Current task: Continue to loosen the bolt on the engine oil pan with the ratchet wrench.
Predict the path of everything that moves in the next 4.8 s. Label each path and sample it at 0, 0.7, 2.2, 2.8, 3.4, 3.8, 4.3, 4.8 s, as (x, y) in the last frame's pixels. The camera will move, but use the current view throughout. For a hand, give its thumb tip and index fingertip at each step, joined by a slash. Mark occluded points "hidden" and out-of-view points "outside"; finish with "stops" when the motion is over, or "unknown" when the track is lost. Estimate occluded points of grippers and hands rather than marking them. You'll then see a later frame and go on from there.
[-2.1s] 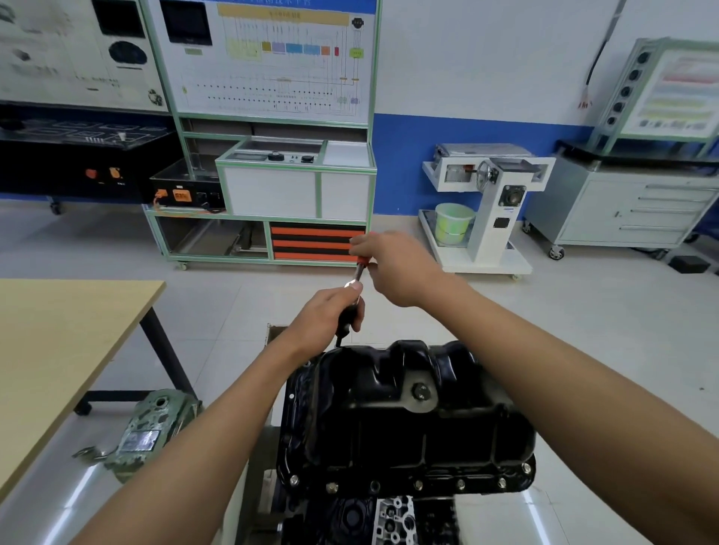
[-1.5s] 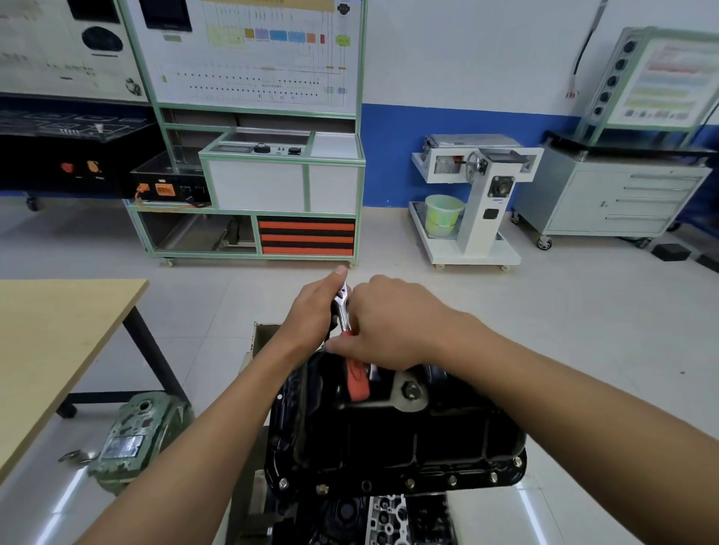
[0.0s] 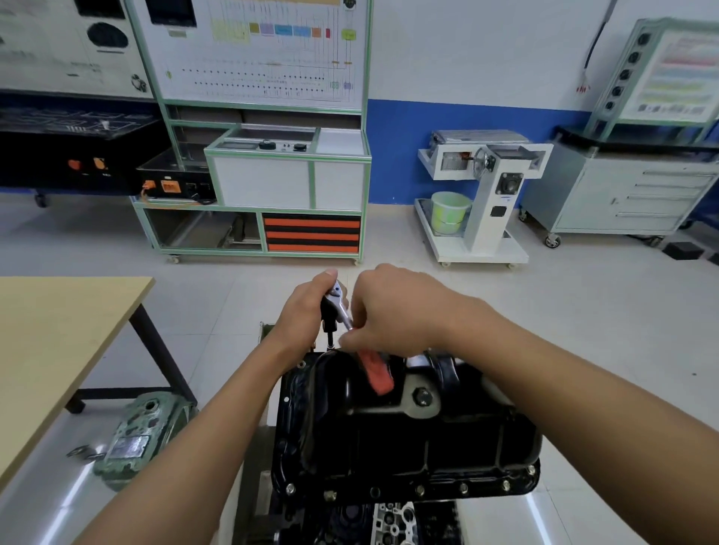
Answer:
ratchet wrench with red handle and black extension: (345, 319) (354, 278) (357, 298) (355, 271) (349, 295) (351, 288) (339, 264) (342, 313)
left hand: (336, 270)/(346, 305) (340, 273)/(352, 310) (330, 263)/(347, 296) (332, 272)/(352, 301) (316, 254)/(345, 283) (305, 244)/(344, 289) (320, 256)/(337, 294) (314, 261)/(337, 295)
right hand: (339, 337)/(375, 327) (377, 267)/(378, 275) (377, 319)/(387, 314) (393, 254)/(368, 260) (361, 308)/(377, 305) (363, 293)/(377, 290) (364, 256)/(358, 257) (338, 347)/(372, 344)

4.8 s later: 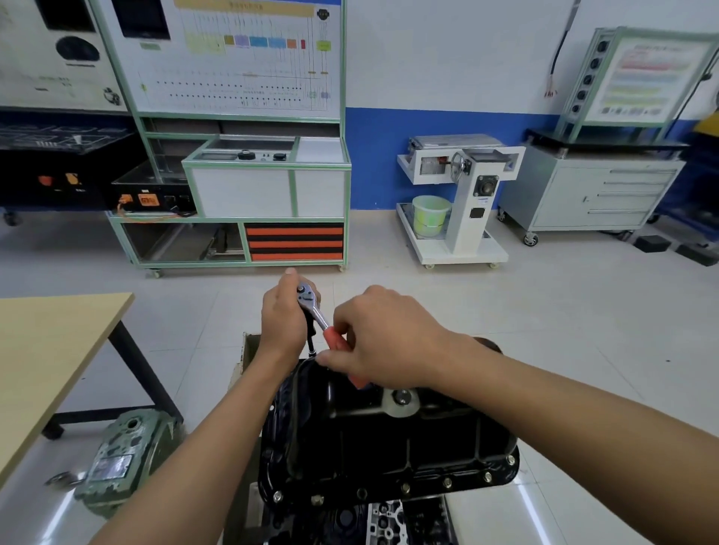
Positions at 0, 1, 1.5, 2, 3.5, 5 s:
ratchet wrench with red handle and black extension: (320, 318) (332, 294) (326, 297) (323, 278) (345, 290) (335, 310)
left hand: (292, 270)/(316, 301) (293, 276)/(320, 312) (297, 268)/(310, 309) (301, 271)/(313, 309) (323, 268)/(337, 307) (317, 261)/(327, 306)
right hand: (317, 352)/(350, 347) (358, 292)/(357, 297) (347, 300)/(343, 292) (351, 264)/(345, 270) (363, 287)/(370, 286) (337, 332)/(360, 326)

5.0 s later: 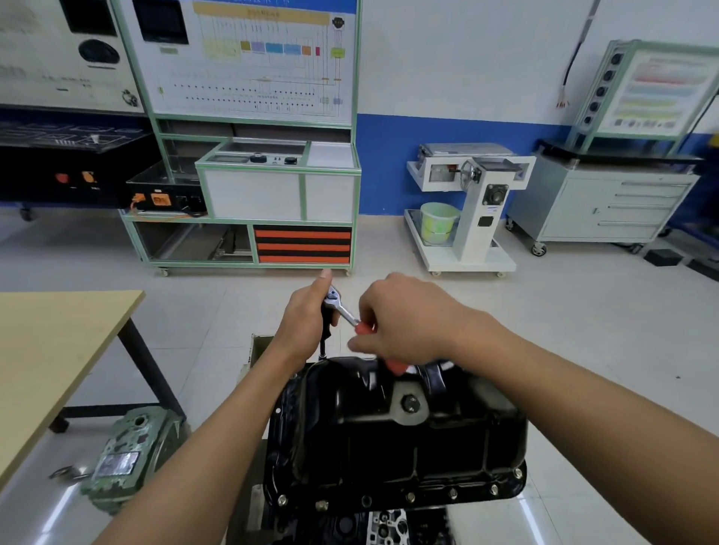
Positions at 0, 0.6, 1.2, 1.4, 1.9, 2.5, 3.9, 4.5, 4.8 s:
ratchet wrench with red handle and black extension: (347, 316) (356, 290) (351, 309) (341, 320) (350, 284) (342, 311) (345, 320) (348, 281) (349, 312)
left hand: (331, 266)/(339, 311) (352, 294)/(351, 334) (331, 266)/(341, 309) (332, 272)/(339, 309) (348, 290)/(351, 327) (325, 270)/(338, 307) (341, 279)/(340, 307) (337, 283)/(346, 313) (331, 281)/(341, 303)
right hand: (348, 338)/(371, 333) (383, 274)/(363, 276) (351, 327)/(373, 322) (327, 349)/(367, 341) (377, 280)/(358, 271) (337, 331)/(368, 324) (339, 342)/(367, 334) (365, 283)/(354, 277) (344, 322)/(363, 313)

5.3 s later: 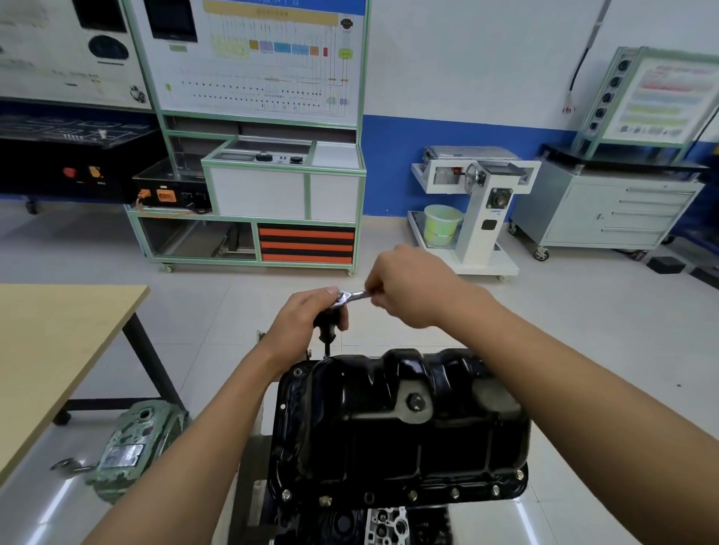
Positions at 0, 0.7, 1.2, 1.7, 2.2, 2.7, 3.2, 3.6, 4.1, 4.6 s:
ratchet wrench with red handle and black extension: (357, 296) (366, 290) (361, 298) (341, 284) (368, 306) (364, 305) (347, 284) (349, 310) (356, 296) (359, 285)
left hand: (337, 287)/(346, 319) (340, 274)/(353, 302) (334, 270)/(352, 299) (345, 292)/(352, 327) (348, 280)/(357, 314) (342, 289)/(350, 315) (335, 286)/(344, 319) (331, 273)/(344, 304) (333, 286)/(349, 316) (352, 292)/(356, 326)
right hand: (376, 290)/(370, 294) (384, 291)/(387, 291) (376, 305)/(380, 306) (365, 271)/(337, 260) (372, 307)/(392, 310) (381, 304)/(388, 312) (359, 279)/(352, 276) (349, 321)/(361, 321) (368, 294)/(366, 292) (371, 279)/(360, 275)

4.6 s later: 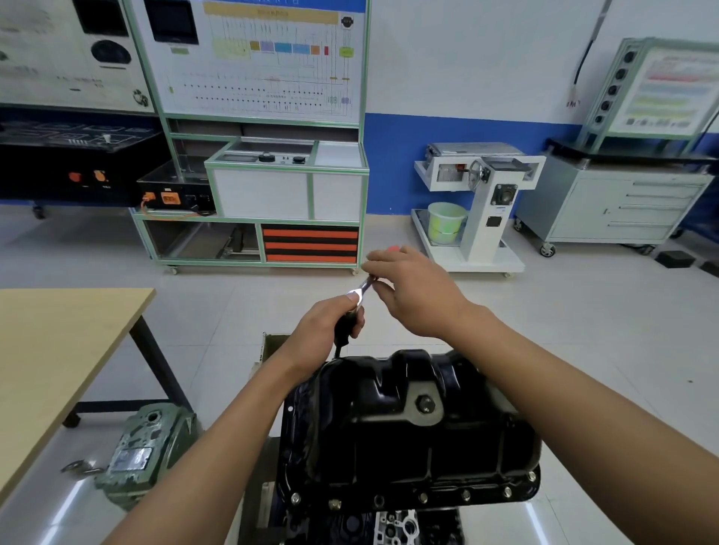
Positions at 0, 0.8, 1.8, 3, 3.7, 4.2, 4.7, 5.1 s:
ratchet wrench with red handle and black extension: (365, 285) (360, 308) (353, 315) (364, 310) (353, 288) (354, 297) (369, 299) (396, 257)
left hand: (358, 293)/(363, 327) (336, 281)/(352, 304) (342, 275)/(350, 303) (347, 274)/(356, 307) (348, 291)/(358, 317) (314, 360)/(332, 357) (325, 363)/(321, 364) (336, 352)/(339, 350)
right hand: (377, 279)/(366, 276) (376, 327)/(388, 329) (344, 323)/(377, 329) (362, 328)/(382, 330) (335, 342)/(348, 304) (331, 319)/(352, 311) (360, 317)/(354, 312) (387, 279)/(390, 271)

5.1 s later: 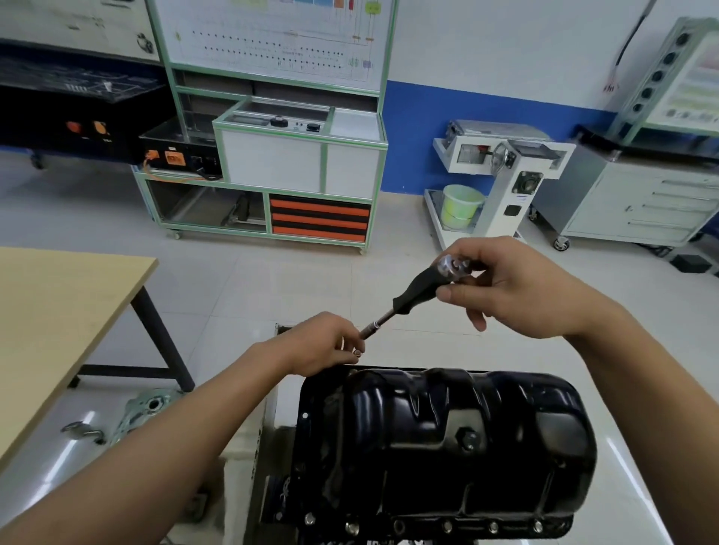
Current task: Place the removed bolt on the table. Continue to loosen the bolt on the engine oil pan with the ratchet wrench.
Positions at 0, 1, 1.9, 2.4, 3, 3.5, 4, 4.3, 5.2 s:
ratchet wrench with red handle and black extension: (452, 267) outside outside (341, 244) (451, 278) (443, 298) (448, 312) (446, 307) (441, 295)
left hand: (356, 356)/(360, 354) outside outside (325, 293)/(335, 284) (431, 315)/(440, 295) (428, 334)/(424, 315) (432, 335)/(408, 326) (415, 301)/(409, 302) (428, 290)/(433, 337)
right hand: (436, 291)/(444, 285) outside outside (297, 278)/(321, 266) (428, 295)/(436, 289) (423, 312)/(425, 305) (459, 337)/(450, 321) (484, 349)/(503, 349) (462, 293)/(450, 254)

